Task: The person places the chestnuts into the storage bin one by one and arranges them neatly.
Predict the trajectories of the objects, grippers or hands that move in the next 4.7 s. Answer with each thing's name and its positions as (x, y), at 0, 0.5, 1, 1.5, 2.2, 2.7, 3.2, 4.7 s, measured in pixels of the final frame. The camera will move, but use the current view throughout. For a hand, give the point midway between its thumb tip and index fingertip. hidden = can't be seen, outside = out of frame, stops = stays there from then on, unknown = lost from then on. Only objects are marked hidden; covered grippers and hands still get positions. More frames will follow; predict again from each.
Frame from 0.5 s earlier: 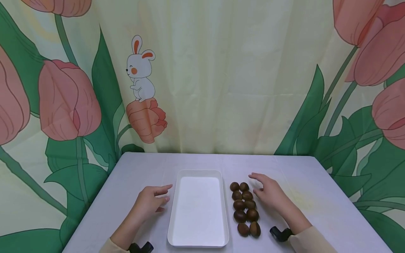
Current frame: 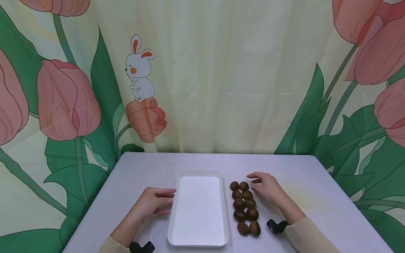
brown chestnut: (244, 186) (244, 186) (244, 185) (244, 185) (240, 180) (232, 176) (225, 171) (195, 171)
right hand: (252, 183) (249, 184) (246, 186) (247, 185) (243, 182) (234, 176) (227, 172) (196, 172)

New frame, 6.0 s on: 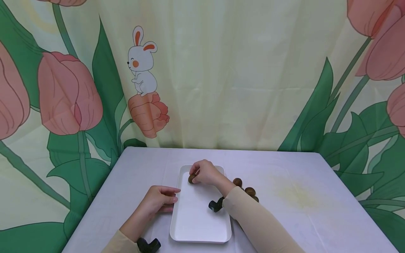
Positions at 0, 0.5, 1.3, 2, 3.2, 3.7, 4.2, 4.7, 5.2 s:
right hand: (194, 180) (195, 180) (196, 178) (202, 173) (229, 171) (238, 174) (239, 179) (240, 179) (239, 182)

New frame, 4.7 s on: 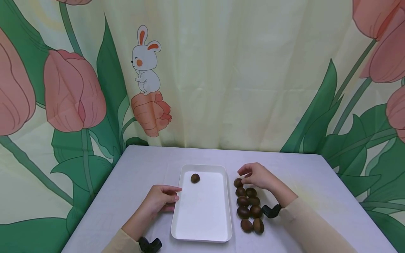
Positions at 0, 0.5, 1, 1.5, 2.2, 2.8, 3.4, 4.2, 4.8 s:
brown chestnut: (239, 183) (239, 183) (239, 183) (239, 181) (234, 177) (225, 175) (212, 172) (208, 177) (209, 179)
right hand: (242, 179) (241, 182) (240, 183) (240, 182) (236, 177) (227, 175) (214, 172) (209, 178) (210, 179)

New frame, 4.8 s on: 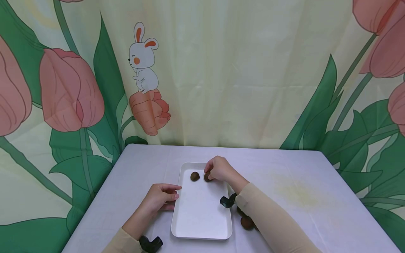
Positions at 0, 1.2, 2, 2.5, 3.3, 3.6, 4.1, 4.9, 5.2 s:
right hand: (209, 177) (212, 168) (228, 169) (241, 172) (253, 185) stops

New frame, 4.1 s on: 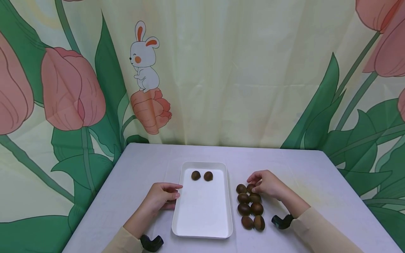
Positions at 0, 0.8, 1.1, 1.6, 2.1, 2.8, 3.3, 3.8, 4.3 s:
brown chestnut: (252, 188) (253, 186) (252, 185) (249, 181) (240, 180) (219, 179) (206, 178) (199, 180) (197, 184)
right hand: (253, 188) (254, 187) (254, 185) (250, 183) (241, 181) (220, 179) (207, 179) (201, 182) (199, 185)

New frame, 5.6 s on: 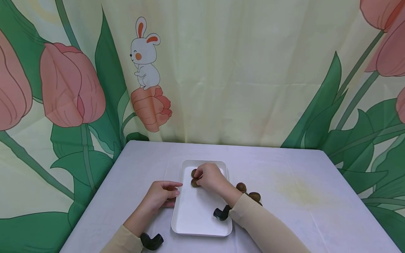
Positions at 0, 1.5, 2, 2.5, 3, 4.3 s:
right hand: (198, 182) (213, 171) (226, 169) (239, 172) (243, 182) (243, 188)

